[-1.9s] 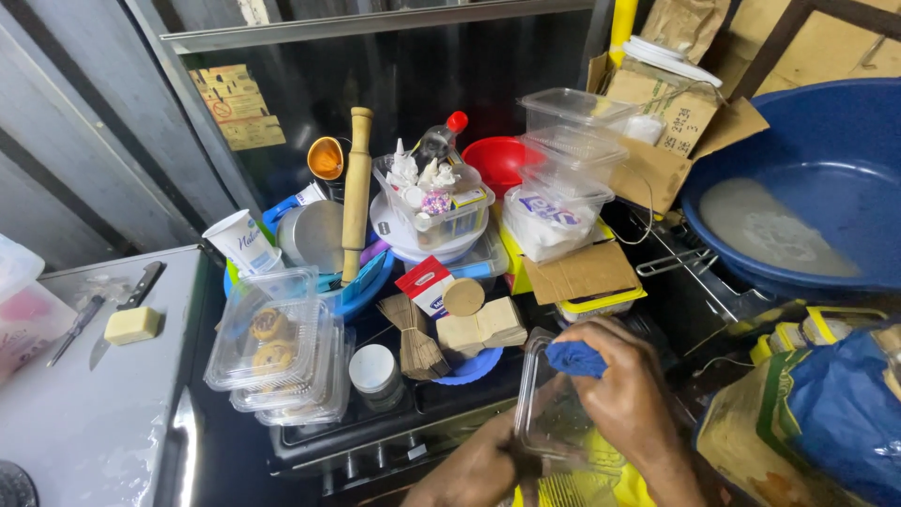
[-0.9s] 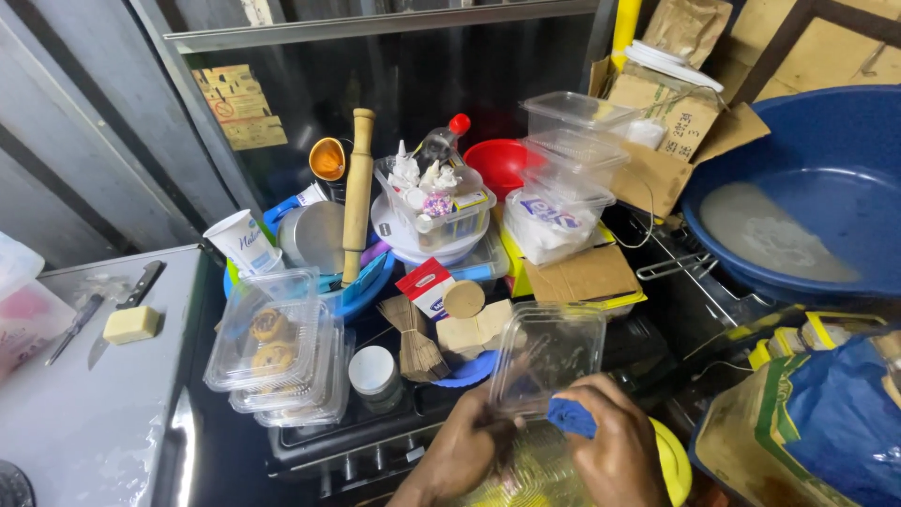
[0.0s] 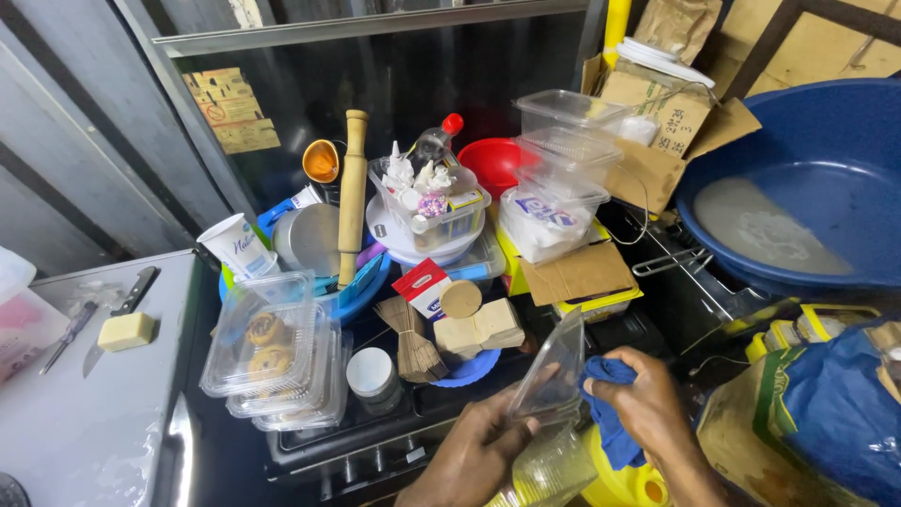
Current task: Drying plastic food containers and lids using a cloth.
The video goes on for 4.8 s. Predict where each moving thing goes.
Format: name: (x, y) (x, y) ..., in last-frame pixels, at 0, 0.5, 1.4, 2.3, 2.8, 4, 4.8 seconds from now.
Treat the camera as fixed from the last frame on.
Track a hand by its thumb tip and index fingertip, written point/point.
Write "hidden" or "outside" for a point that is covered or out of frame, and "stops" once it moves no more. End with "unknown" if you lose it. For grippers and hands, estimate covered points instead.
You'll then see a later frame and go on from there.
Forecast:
clear plastic clamshell container: (549, 415) (563, 427) (560, 391) (590, 446) (576, 443) (546, 411) (557, 407)
blue cloth: (610, 408) (613, 372) (511, 422) (618, 402) (650, 426) (607, 385) (607, 377)
left hand: (540, 421)/(563, 367) (552, 438)/(579, 388) (526, 436)/(543, 413) (533, 437)/(550, 373) (516, 427)/(539, 401) (532, 368)/(548, 349) (535, 371)/(559, 340)
right hand: (586, 384)/(592, 376) (584, 350)/(594, 342) (497, 413)/(489, 396) (585, 358)/(584, 338) (615, 394)/(610, 376) (602, 377)/(585, 354) (603, 367)/(597, 334)

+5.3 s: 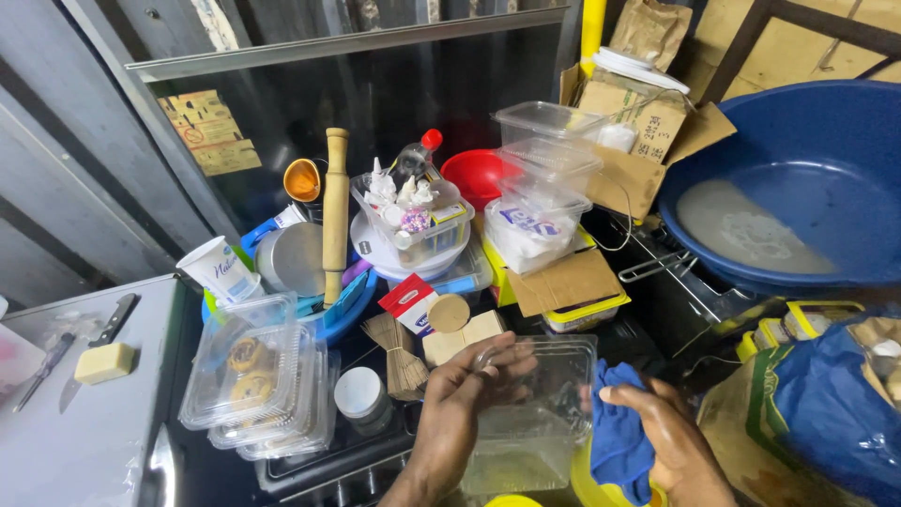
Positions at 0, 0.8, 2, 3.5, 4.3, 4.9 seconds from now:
clear plastic clamshell container: (532, 411) (525, 433) (528, 424) (574, 441) (554, 390) (536, 395)
blue cloth: (619, 430) (564, 387) (583, 393) (663, 434) (489, 407) (507, 434)
left hand: (489, 363)/(517, 337) (527, 433)/(569, 406) (526, 421)/(555, 378) (556, 423)/(528, 420) (466, 361)/(489, 325) (469, 361)/(506, 327)
right hand: (604, 395)/(593, 379) (554, 393)/(543, 371) (578, 398)/(573, 368) (651, 439)/(657, 381) (511, 429)/(502, 382) (515, 440)/(516, 397)

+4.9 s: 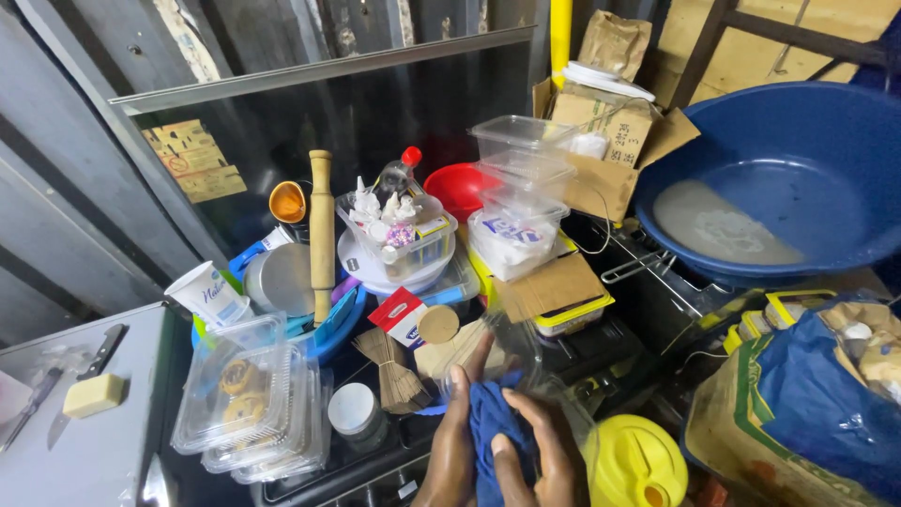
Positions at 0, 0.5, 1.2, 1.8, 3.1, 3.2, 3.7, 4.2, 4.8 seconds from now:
clear plastic clamshell container: (521, 394) (539, 416) (508, 413) (495, 431) (491, 416) (492, 415) (478, 420) (474, 393) (503, 370)
blue cloth: (496, 434) (519, 368) (514, 389) (488, 390) (475, 451) (479, 450) (514, 456) (517, 446) (528, 448)
left hand: (455, 365)/(490, 331) (480, 384)/(498, 337) (467, 373)/(495, 337) (467, 373)/(501, 348) (430, 340)/(472, 335) (427, 341)/(469, 334) (416, 338)/(459, 322) (396, 341)/(428, 315) (433, 372)/(465, 347)
right hand: (504, 439)/(502, 397) (521, 349)/(519, 342) (515, 368)/(509, 340) (501, 370)/(482, 358) (469, 451)/(449, 451) (484, 458)/(457, 461) (501, 436)/(506, 420) (534, 403)/(517, 395) (533, 407)/(516, 401)

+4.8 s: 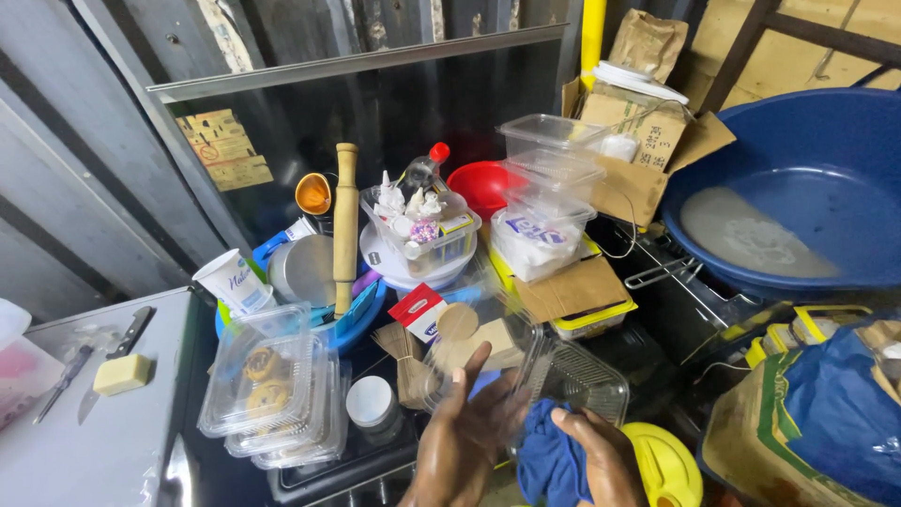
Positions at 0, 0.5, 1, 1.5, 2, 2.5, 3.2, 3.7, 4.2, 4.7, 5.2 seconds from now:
clear plastic clamshell container: (528, 373) (516, 369) (538, 368) (554, 367) (536, 408) (521, 418) (500, 439) (545, 450) (552, 453) (537, 399) (539, 390)
blue cloth: (550, 453) (526, 454) (537, 433) (532, 414) (570, 389) (572, 380) (551, 395) (521, 386) (488, 407) (463, 434) (462, 400)
left hand: (458, 372)/(489, 348) (463, 369)/(481, 332) (479, 378)/(497, 338) (502, 389)/(516, 352) (520, 414)/(541, 370) (475, 468)/(508, 365) (467, 394)/(506, 354) (507, 432)/(536, 391) (496, 445)/(509, 398) (438, 359)/(469, 331) (436, 356)/(477, 334)
right hand: (556, 412)/(539, 405) (515, 424)/(512, 420) (516, 423)/(523, 407) (520, 411)/(526, 398) (561, 354)/(568, 346) (557, 350)/(555, 336) (530, 379)/(531, 366) (524, 385)/(508, 373) (484, 408)/(462, 395) (474, 463)/(454, 414) (471, 434)/(467, 377)

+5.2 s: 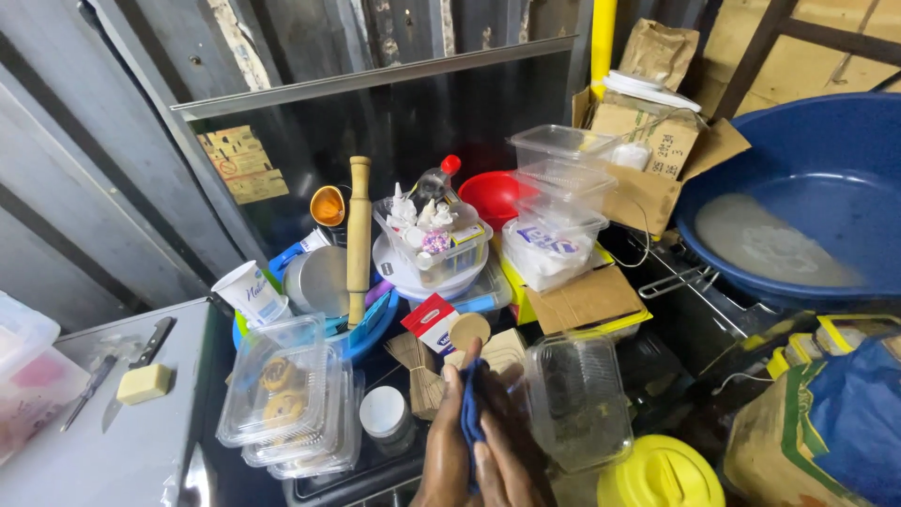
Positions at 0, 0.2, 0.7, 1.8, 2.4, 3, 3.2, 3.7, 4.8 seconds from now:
clear plastic clamshell container: (549, 401) (552, 402) (506, 406) (521, 371) (539, 385) (539, 382) (542, 392) (531, 425) (534, 413)
blue cloth: (472, 411) (505, 373) (576, 427) (501, 433) (516, 418) (479, 384) (509, 379) (482, 435) (478, 451)
left hand: (446, 367)/(487, 345) (468, 373)/(502, 354) (449, 367)/(455, 326) (479, 396)/(480, 360) (491, 397)/(487, 376) (490, 396)/(483, 377) (506, 404)/(490, 388) (457, 379)/(492, 376) (446, 378)/(463, 350)
right hand: (480, 445)/(476, 388) (488, 415)/(510, 361) (582, 421)/(586, 403) (497, 471)/(497, 394) (533, 408)/(536, 395) (501, 408)/(488, 376) (528, 399)/(521, 356) (486, 474)/(462, 419) (491, 460)/(471, 420)

